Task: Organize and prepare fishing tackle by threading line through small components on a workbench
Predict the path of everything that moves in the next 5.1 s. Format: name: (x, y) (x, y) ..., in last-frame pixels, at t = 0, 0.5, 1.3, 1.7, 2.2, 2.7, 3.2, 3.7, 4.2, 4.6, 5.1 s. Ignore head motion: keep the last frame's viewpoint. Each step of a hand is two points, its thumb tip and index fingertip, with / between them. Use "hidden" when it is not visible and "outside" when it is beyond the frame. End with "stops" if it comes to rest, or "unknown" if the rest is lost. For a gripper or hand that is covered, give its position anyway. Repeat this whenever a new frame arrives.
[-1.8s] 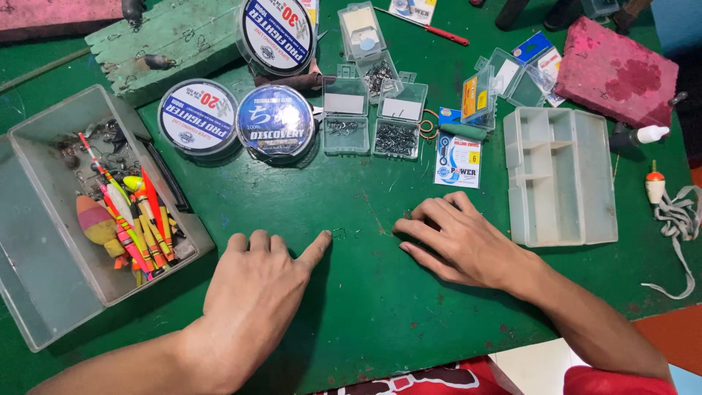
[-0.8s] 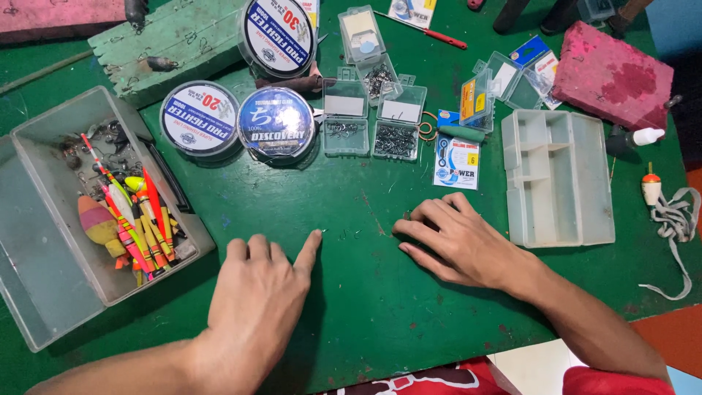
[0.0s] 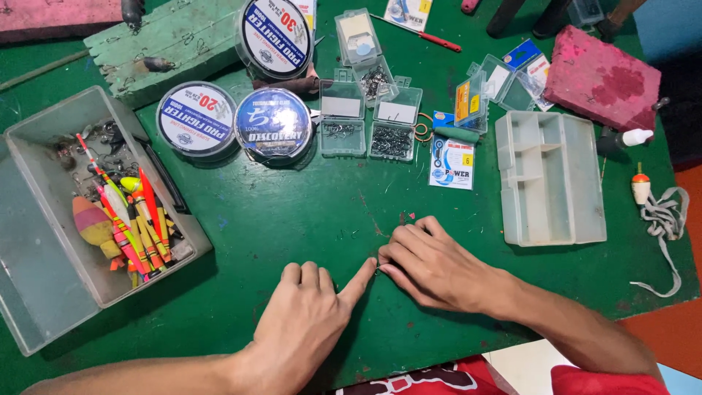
small dark fishing hook: (377, 266) (425, 131) hidden hidden hidden hidden hidden hidden hidden hidden hidden
left hand: (330, 296)/(364, 248) (331, 293)/(371, 243) (334, 293)/(364, 246) (329, 294)/(357, 244) (334, 287)/(359, 236) stops
right hand: (385, 266)/(384, 258) (437, 150)/(430, 128) (428, 253)/(416, 227) (415, 263)/(404, 227) (407, 276)/(389, 244) (397, 276)/(377, 244) (392, 273)/(373, 236) (392, 273)/(375, 236) (391, 273)/(372, 234) stops

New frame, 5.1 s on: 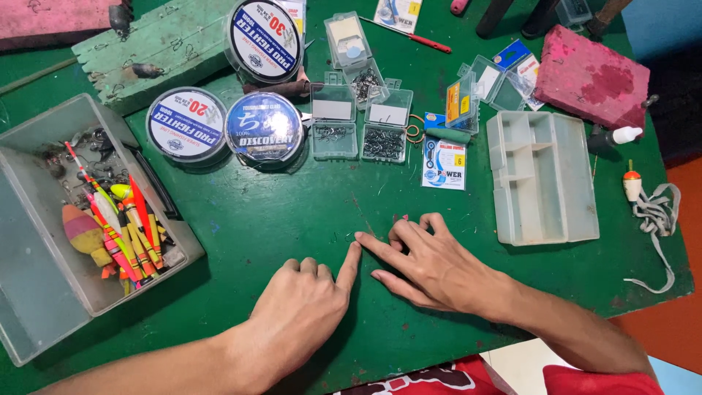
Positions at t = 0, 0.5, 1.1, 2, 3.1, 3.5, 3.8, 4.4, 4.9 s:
small silver fishing hook: hidden hidden hidden (344, 127) (366, 254) (366, 252) (364, 248) stops
left hand: (328, 286)/(349, 236) (338, 297)/(363, 250) (367, 264)/(353, 255) (347, 133)/(324, 125) (356, 255)/(352, 249) (352, 266)/(360, 247) (349, 267)/(352, 248) (346, 266)/(354, 247) (348, 267)/(358, 243)
right hand: (379, 273)/(360, 235) (391, 265)/(374, 233) (400, 250)/(408, 248) (437, 233)/(436, 228) (408, 240)/(401, 233) (420, 251)/(389, 222) (393, 269)/(377, 254) (386, 268)/(370, 238) (386, 270)/(370, 239)

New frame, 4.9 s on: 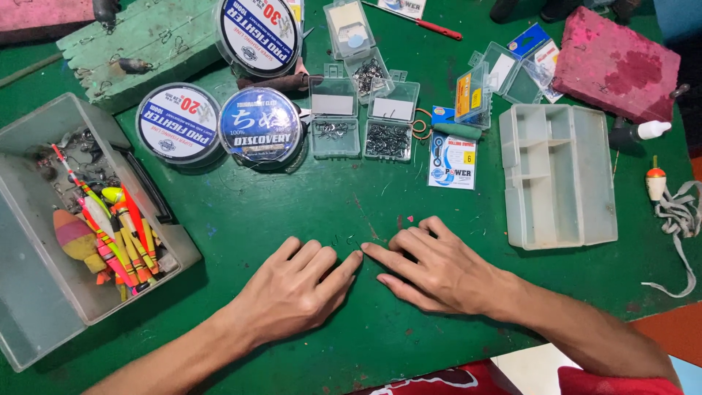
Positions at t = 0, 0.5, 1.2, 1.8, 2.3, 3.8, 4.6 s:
left hand: (346, 274)/(355, 250) (348, 274)/(353, 248) (349, 273)/(351, 249) (351, 275)/(352, 244) (353, 278)/(354, 242) (348, 288)/(368, 275) (352, 296)/(370, 279)
right hand: (385, 276)/(368, 246) (383, 277)/(363, 244) (383, 277)/(360, 242) (382, 276)/(363, 240) (381, 276)/(362, 238) (407, 195)/(402, 188) (427, 256)/(424, 238)

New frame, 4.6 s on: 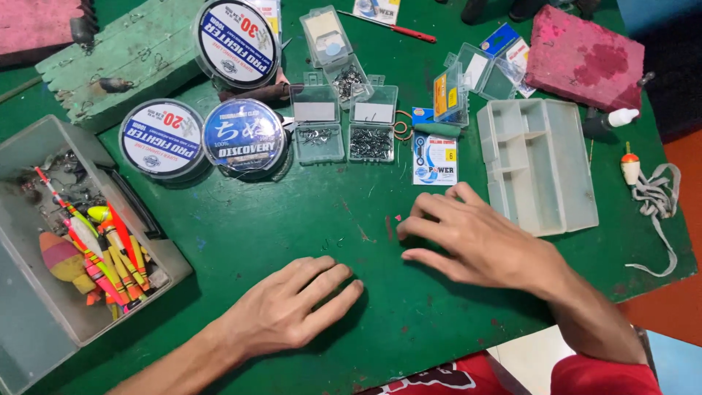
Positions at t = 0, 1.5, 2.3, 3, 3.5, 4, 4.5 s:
left hand: (339, 300)/(355, 281) (332, 283)/(342, 263) (331, 283)/(339, 264) (324, 285)/(326, 268) (329, 297)/(341, 263) (327, 287)/(339, 256) (329, 296)/(342, 269)
right hand: (411, 255)/(407, 237) (372, 265)/(375, 260) (406, 279)/(373, 258) (376, 284)/(346, 255) (377, 283)/(347, 259) (384, 283)/(352, 269) (382, 281)/(349, 264)

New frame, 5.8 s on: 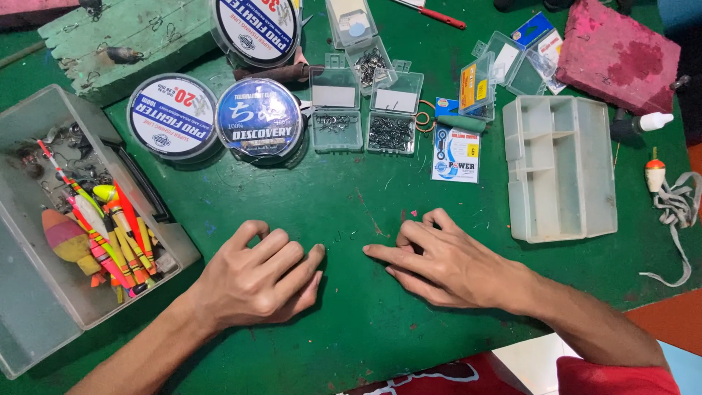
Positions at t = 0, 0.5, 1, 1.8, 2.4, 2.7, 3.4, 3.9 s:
left hand: (317, 264)/(319, 246) (318, 262)/(316, 239) (320, 267)/(321, 250) (318, 262)/(317, 241) (315, 257)/(319, 237) (316, 257)/(325, 230) stops

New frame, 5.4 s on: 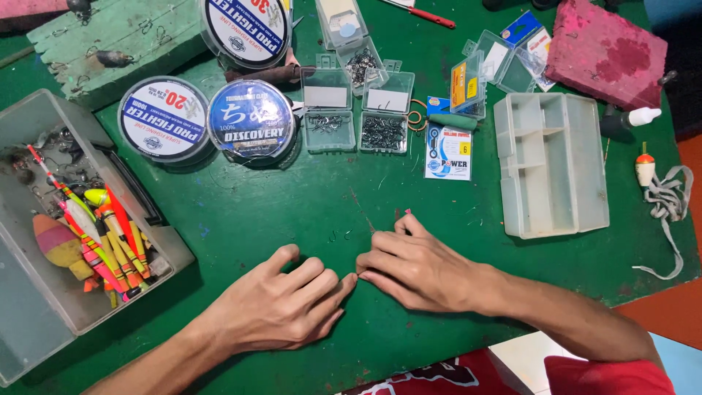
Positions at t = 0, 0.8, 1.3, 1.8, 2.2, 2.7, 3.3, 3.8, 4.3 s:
left hand: (339, 301)/(351, 271) (330, 286)/(348, 264) (327, 284)/(344, 263) (330, 283)/(349, 264) (329, 284)/(346, 264) (357, 297)/(365, 254) (355, 289)/(359, 245) stops
right hand: (371, 274)/(363, 269) (351, 129)/(353, 120) (381, 184)/(389, 180) (426, 253)/(421, 236) (380, 243)/(382, 241) (403, 257)/(374, 244) (407, 268)/(379, 250) (406, 272)/(377, 253) (394, 269)/(367, 250)

